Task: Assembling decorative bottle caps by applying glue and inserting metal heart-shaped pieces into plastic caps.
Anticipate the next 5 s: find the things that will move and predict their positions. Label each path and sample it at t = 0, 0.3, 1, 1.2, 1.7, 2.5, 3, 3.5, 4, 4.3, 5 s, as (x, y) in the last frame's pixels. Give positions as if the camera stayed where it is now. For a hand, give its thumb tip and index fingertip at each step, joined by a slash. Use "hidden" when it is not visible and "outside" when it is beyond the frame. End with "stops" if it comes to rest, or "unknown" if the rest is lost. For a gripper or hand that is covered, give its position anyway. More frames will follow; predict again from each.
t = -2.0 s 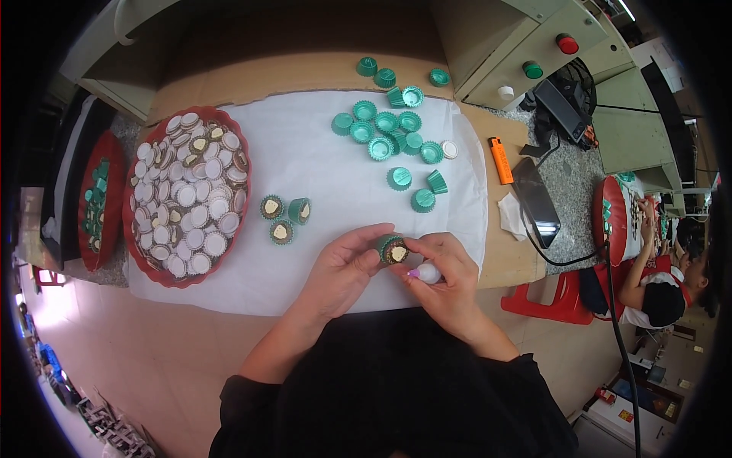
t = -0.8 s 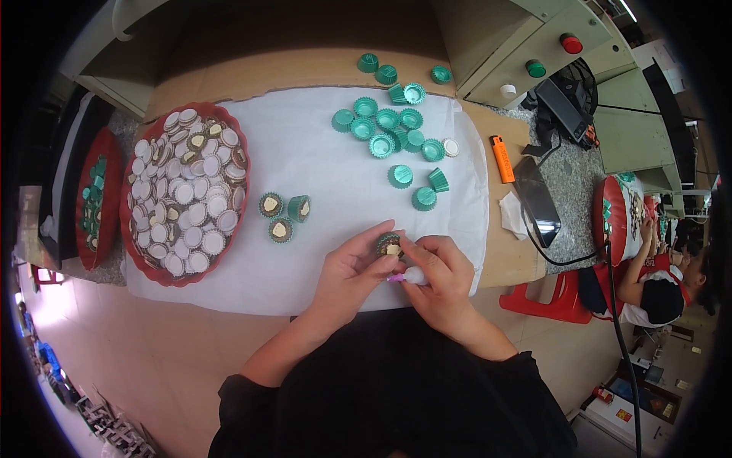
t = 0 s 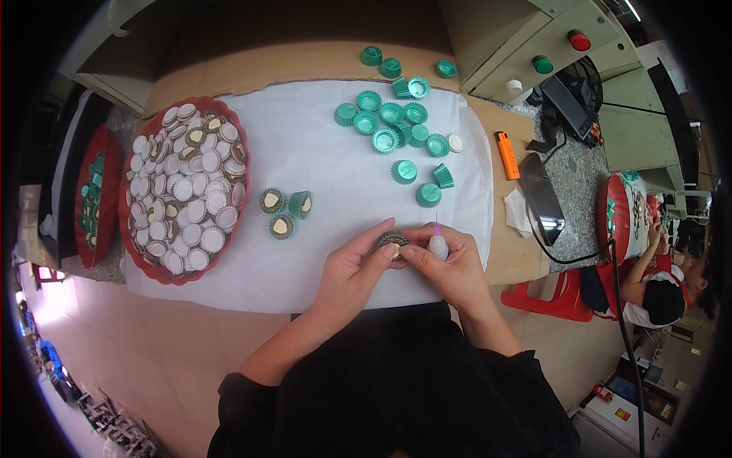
glue bottle with purple needle tip: (438, 246) (436, 248) (431, 244) (439, 235) (434, 239) (426, 242) (438, 237) (434, 243) (433, 244) (491, 227) (481, 227)
green fluted plastic cap: (393, 244) (391, 244) (388, 247) (382, 234) (388, 239) (384, 240) (391, 239) (391, 242) (386, 248) (303, 228) (292, 230)
round insert with gold heart: (393, 247) (392, 246) (388, 248) (382, 234) (387, 239) (384, 241) (391, 239) (392, 243) (387, 249) (359, 246) (293, 237)
green fluted plastic cap: (428, 195) (428, 195) (428, 195) (428, 195) (428, 195) (428, 195) (428, 195) (428, 195) (428, 195) (428, 195) (380, 219)
left hand: (392, 250)/(396, 226) (396, 255)/(398, 225) (387, 245)/(395, 231) (377, 230)/(381, 212) (388, 243)/(386, 220) (383, 239)/(384, 223) (384, 237)/(383, 216) (392, 242)/(393, 224) (383, 239)/(382, 223) (310, 236)/(302, 218) (382, 235)/(383, 209)
right hand: (407, 249)/(403, 239) (406, 247)/(405, 242) (402, 250)/(399, 244) (409, 241)/(405, 230) (406, 244)/(401, 233) (398, 247)/(396, 236) (408, 238)/(404, 229) (407, 245)/(402, 233) (408, 247)/(405, 239) (471, 219)/(475, 221) (486, 222)/(479, 209)

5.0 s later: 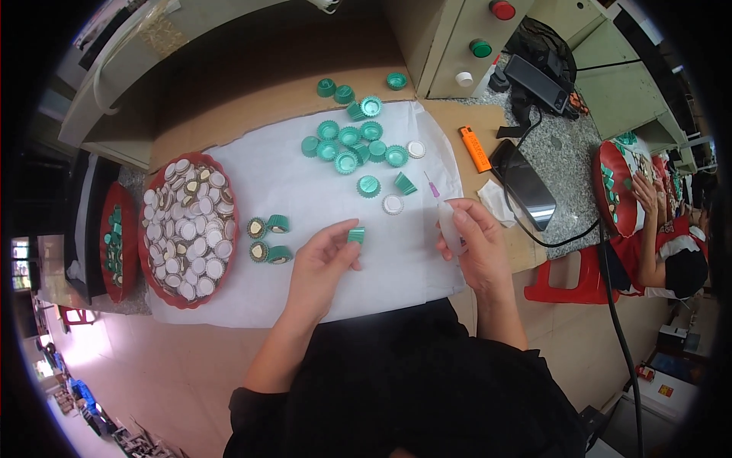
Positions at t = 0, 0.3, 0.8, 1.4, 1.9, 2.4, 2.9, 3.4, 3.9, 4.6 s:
glue bottle with purple needle tip: (450, 226) (431, 226) (432, 221) (440, 226) (427, 256) (404, 266) (400, 262) (403, 258) (410, 247) (406, 239)
green fluted plastic cap: (356, 235) (350, 245) (352, 250) (357, 255) (354, 250) (351, 246) (352, 245) (353, 246) (359, 252) (356, 252)
left hand: (358, 248)/(358, 225) (327, 245)/(348, 230) (324, 248)/(344, 232) (332, 256)/(348, 235) (329, 250)/(350, 230) (327, 245)/(354, 232) (329, 247)/(353, 232) (332, 247)/(352, 230) (341, 251)/(363, 234) (332, 245)/(363, 237)
right hand: (451, 220)/(446, 209) (428, 234)/(432, 206) (432, 228)/(434, 207) (437, 233)/(442, 210) (411, 269)/(428, 243) (386, 279)/(405, 253) (384, 276)/(401, 251) (386, 271)/(400, 247) (393, 263)/(403, 234) (391, 249)/(401, 230)

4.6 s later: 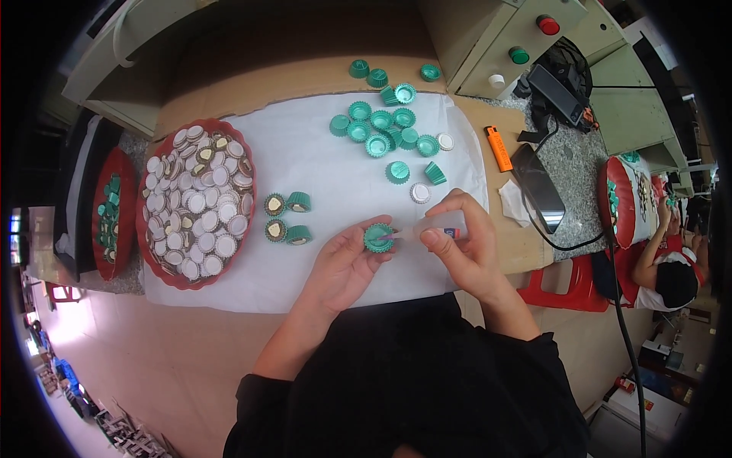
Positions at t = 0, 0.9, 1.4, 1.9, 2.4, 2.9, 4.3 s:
glue bottle with purple needle tip: (440, 228) (436, 235) (460, 209) (449, 233) (435, 239) (439, 239) (443, 204)
left hand: (357, 229)/(387, 223) (349, 227)/(377, 217) (355, 229)/(375, 212) (354, 227)/(376, 211) (352, 227)/(377, 211) (354, 228)/(376, 211) (364, 238)/(384, 217)
right hand: (426, 237)/(435, 218) (417, 246)/(438, 223) (468, 208)/(465, 200) (432, 243)/(448, 222) (418, 250)/(436, 227) (422, 248)/(439, 228) (429, 204)/(429, 189)

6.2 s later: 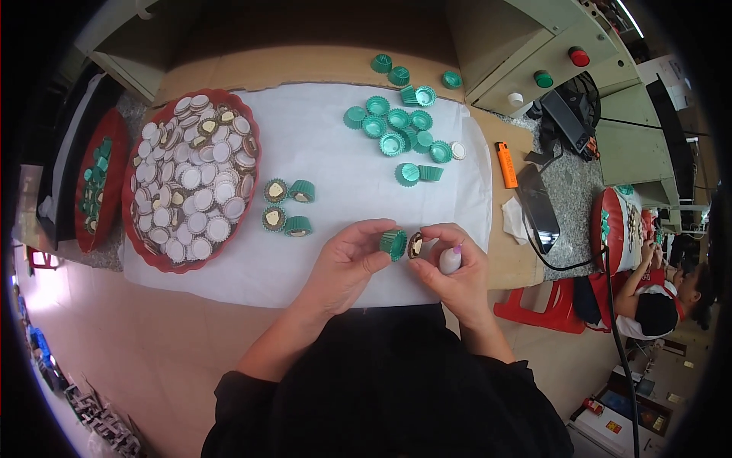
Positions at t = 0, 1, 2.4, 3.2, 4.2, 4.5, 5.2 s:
glue bottle with purple needle tip: (450, 260) (437, 266) (432, 268) (427, 254) (427, 249) stops
round insert with gold heart: (415, 245) (403, 248) (398, 250) (387, 245) (380, 239) (385, 243) (389, 253)
left hand: (387, 262)/(391, 226) (384, 258)/(393, 227) (382, 255)/(393, 228) (391, 248)/(394, 229) (381, 235)/(381, 218) (389, 247)/(385, 221) (386, 249)/(390, 240)
right hand: (417, 265)/(424, 238) (404, 266)/(415, 236) (398, 265)/(415, 242) (394, 256)/(404, 234) (401, 245)/(400, 234) (406, 246)/(398, 236) (400, 253)/(398, 247)

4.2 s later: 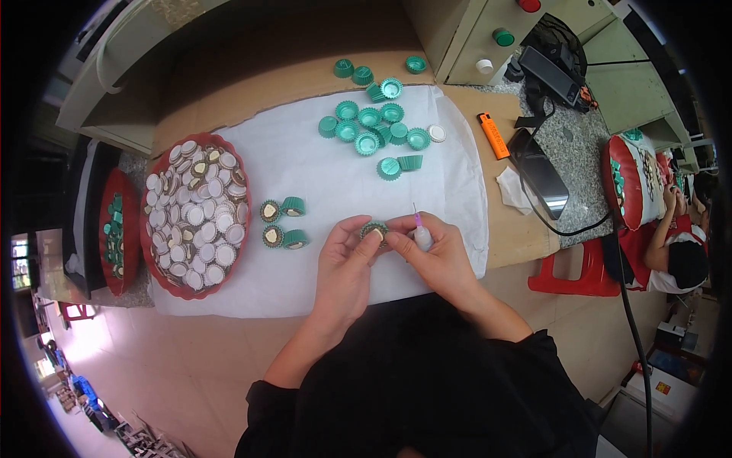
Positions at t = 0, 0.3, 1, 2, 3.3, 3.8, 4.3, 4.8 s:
glue bottle with purple needle tip: (422, 237) (425, 236) (421, 236) (420, 237) (399, 236) (425, 229) (453, 227) (466, 211)
green fluted plastic cap: (374, 235) (381, 238) (385, 246) (383, 244) (364, 238) (365, 231) (332, 224) (301, 219)
round insert with gold heart: (375, 236) (381, 239) (385, 247) (384, 245) (351, 239) (336, 234) (321, 228) (305, 223)
left hand: (372, 233)/(371, 216) (383, 243)/(377, 218) (380, 245)/(383, 236) (381, 244)/(380, 230) (363, 245)/(358, 227) (363, 236)/(358, 218) (345, 215)/(339, 187) (388, 184)/(382, 161)
right hand: (394, 239)/(393, 227) (397, 238)/(391, 230) (392, 246)/(392, 240) (394, 244)/(391, 238) (376, 247)/(374, 235) (405, 239)/(400, 226) (448, 216)/(431, 210) (472, 201)/(456, 182)

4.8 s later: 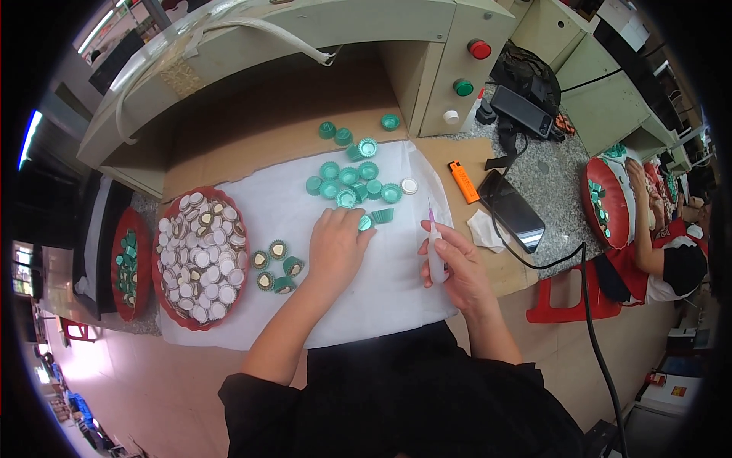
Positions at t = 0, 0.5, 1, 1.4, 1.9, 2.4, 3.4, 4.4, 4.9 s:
glue bottle with purple needle tip: (436, 254) (424, 247) (426, 238) (430, 246) (414, 261) (410, 274) (402, 276) stops
green fluted plastic cap: (364, 222) (357, 266) (355, 273) (350, 276) (349, 278) (352, 273) stops
left hand: (368, 234)/(363, 213) (342, 269)/(359, 251) (331, 270)/(350, 255) (332, 269)/(354, 253) (324, 270)/(354, 265) (333, 272)/(356, 255) stops
right hand: (440, 245)/(427, 228) (428, 247)/(424, 233) (432, 241)/(428, 224) (437, 245)/(432, 232) (412, 267)/(417, 243) (398, 288)/(412, 261) (388, 289)/(402, 264) stops

